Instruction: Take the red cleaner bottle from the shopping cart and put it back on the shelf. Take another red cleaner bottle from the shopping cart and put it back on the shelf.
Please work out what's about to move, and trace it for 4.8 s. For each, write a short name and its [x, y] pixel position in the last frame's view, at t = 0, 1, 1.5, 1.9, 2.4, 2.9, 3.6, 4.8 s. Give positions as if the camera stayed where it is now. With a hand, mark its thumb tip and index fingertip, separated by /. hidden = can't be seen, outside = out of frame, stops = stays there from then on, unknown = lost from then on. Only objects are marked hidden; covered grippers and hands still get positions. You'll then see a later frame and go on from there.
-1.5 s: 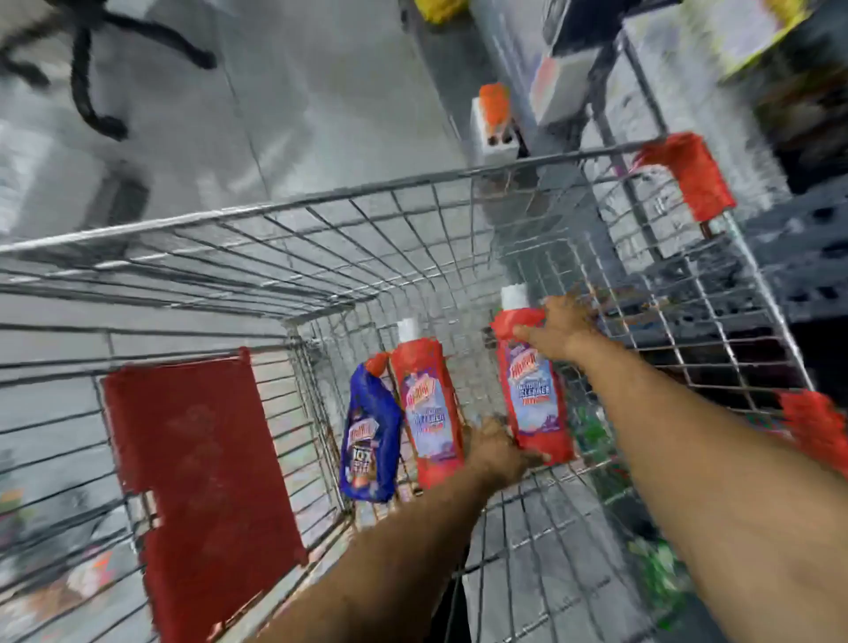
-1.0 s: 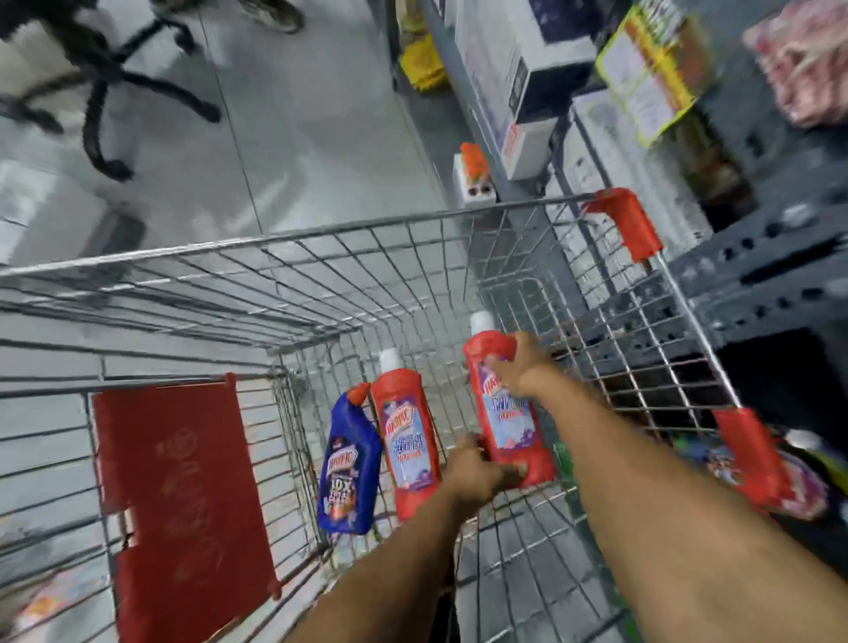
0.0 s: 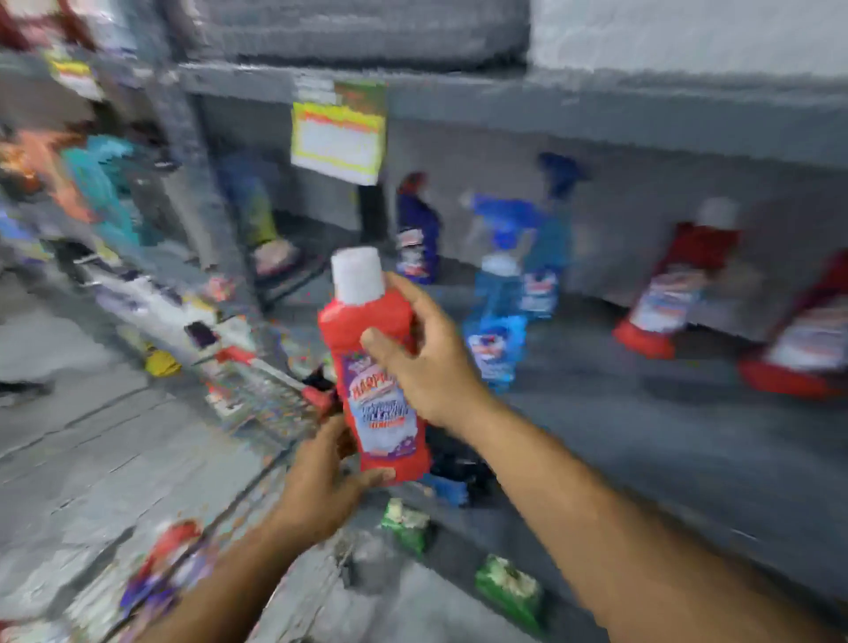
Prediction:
red Harpic bottle with white cap: [376, 375] outside outside outside outside outside outside hidden
red Harpic bottle with white cap: [236, 575] [236, 575] [236, 575] [240, 581] [238, 567] [219, 401] [628, 385] hidden
left hand: [404, 473]/[380, 416] [767, 519]/[742, 454] [130, 510]/[117, 515] [239, 591]/[227, 623] [243, 574]/[226, 584] [210, 470]/[191, 452] [627, 488]/[606, 440] [126, 574]/[101, 590]
right hand: [366, 338]/[379, 277] outside [247, 444]/[237, 427] [191, 515]/[205, 499] [167, 526]/[186, 517] [148, 340]/[167, 332] [666, 358]/[713, 309] [168, 476]/[162, 453]

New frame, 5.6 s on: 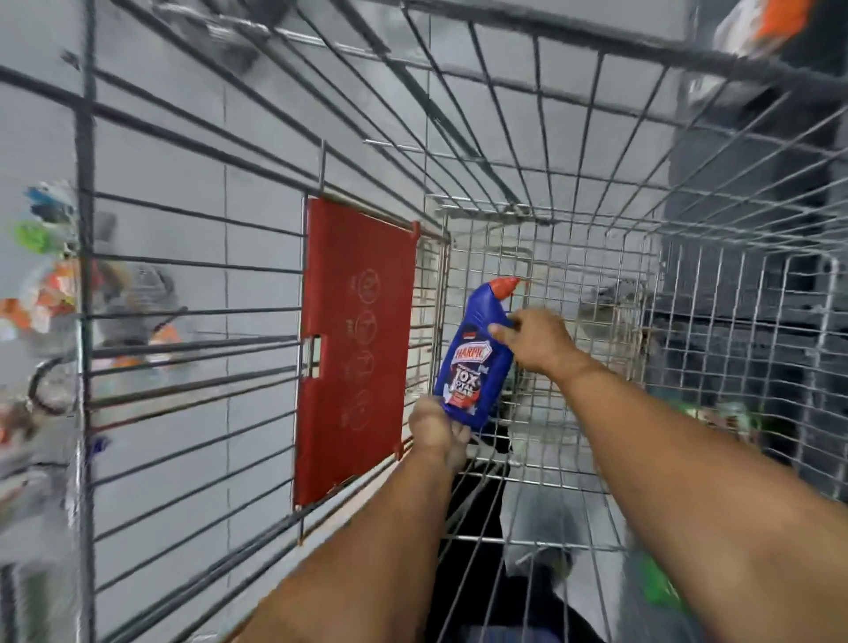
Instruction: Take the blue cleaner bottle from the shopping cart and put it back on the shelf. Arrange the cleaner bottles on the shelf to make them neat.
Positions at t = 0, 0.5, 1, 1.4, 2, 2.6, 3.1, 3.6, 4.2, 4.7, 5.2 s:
dark blue Harpic bottle with orange cap: [474, 358] [595, 293] hidden hidden hidden hidden hidden hidden hidden hidden hidden
left hand: [437, 390]/[460, 383] [529, 398]/[539, 396] unknown
right hand: [489, 326]/[499, 338] [657, 276]/[658, 246] unknown

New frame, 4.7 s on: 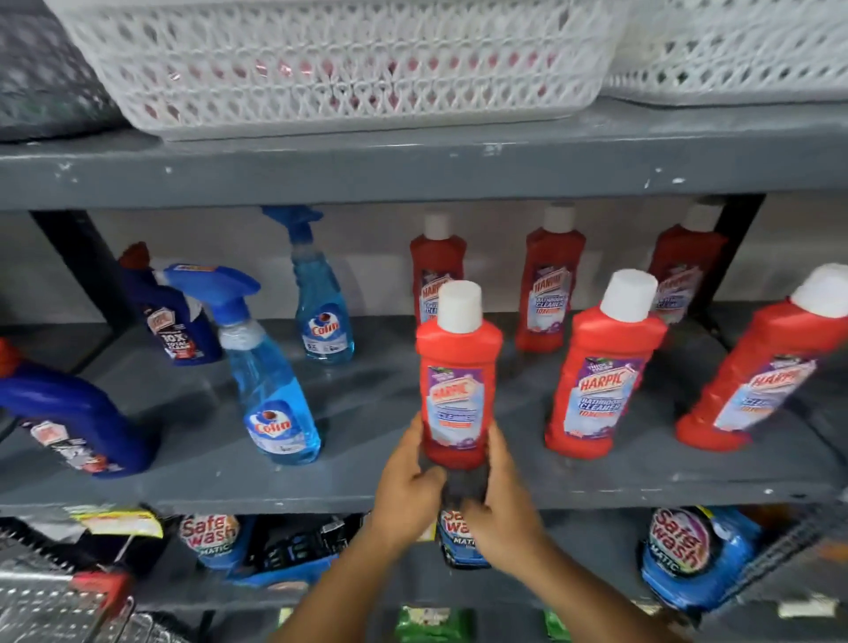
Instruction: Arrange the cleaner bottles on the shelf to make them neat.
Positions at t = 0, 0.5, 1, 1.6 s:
red Harpic bottle with white cap: [604, 374] [604, 374] [588, 374] [578, 377]
red Harpic bottle with white cap: [457, 382] [423, 385] stops
left hand: [430, 487]/[447, 412] [412, 482]/[401, 414] [567, 492]/[572, 411] [576, 508]/[566, 432]
right hand: [464, 504]/[473, 418] [452, 502]/[471, 424] [598, 494]/[591, 413] [667, 496]/[700, 431]

